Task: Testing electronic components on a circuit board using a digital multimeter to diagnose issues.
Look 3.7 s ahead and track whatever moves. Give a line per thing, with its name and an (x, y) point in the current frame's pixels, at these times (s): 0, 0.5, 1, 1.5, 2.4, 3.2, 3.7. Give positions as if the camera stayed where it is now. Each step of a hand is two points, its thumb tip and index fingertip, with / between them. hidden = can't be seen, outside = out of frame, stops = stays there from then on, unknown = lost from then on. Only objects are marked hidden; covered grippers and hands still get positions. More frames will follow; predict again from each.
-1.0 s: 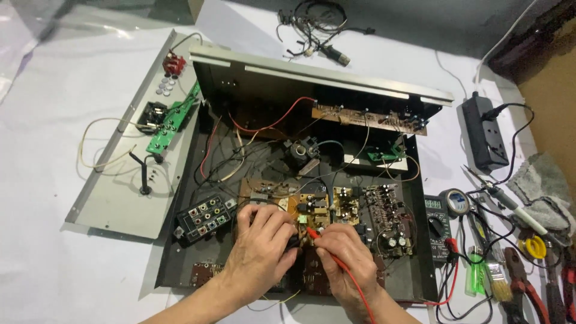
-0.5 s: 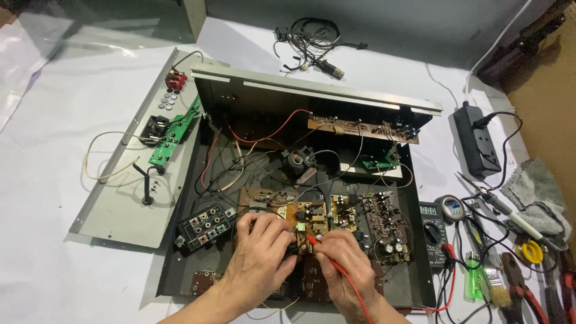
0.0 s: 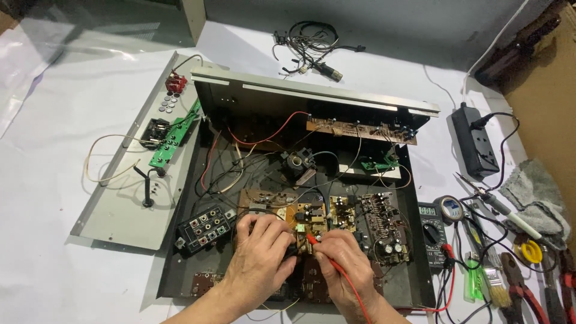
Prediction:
red multimeter probe: (313, 240) (314, 241) (313, 242) (313, 242) (312, 242) (317, 242) (326, 240)
right hand: (321, 255)/(315, 249) (322, 256)/(314, 249) (322, 259)/(314, 250) (322, 260)/(313, 249) (323, 257)/(314, 249) (326, 259)/(317, 251) (334, 251)/(329, 252)

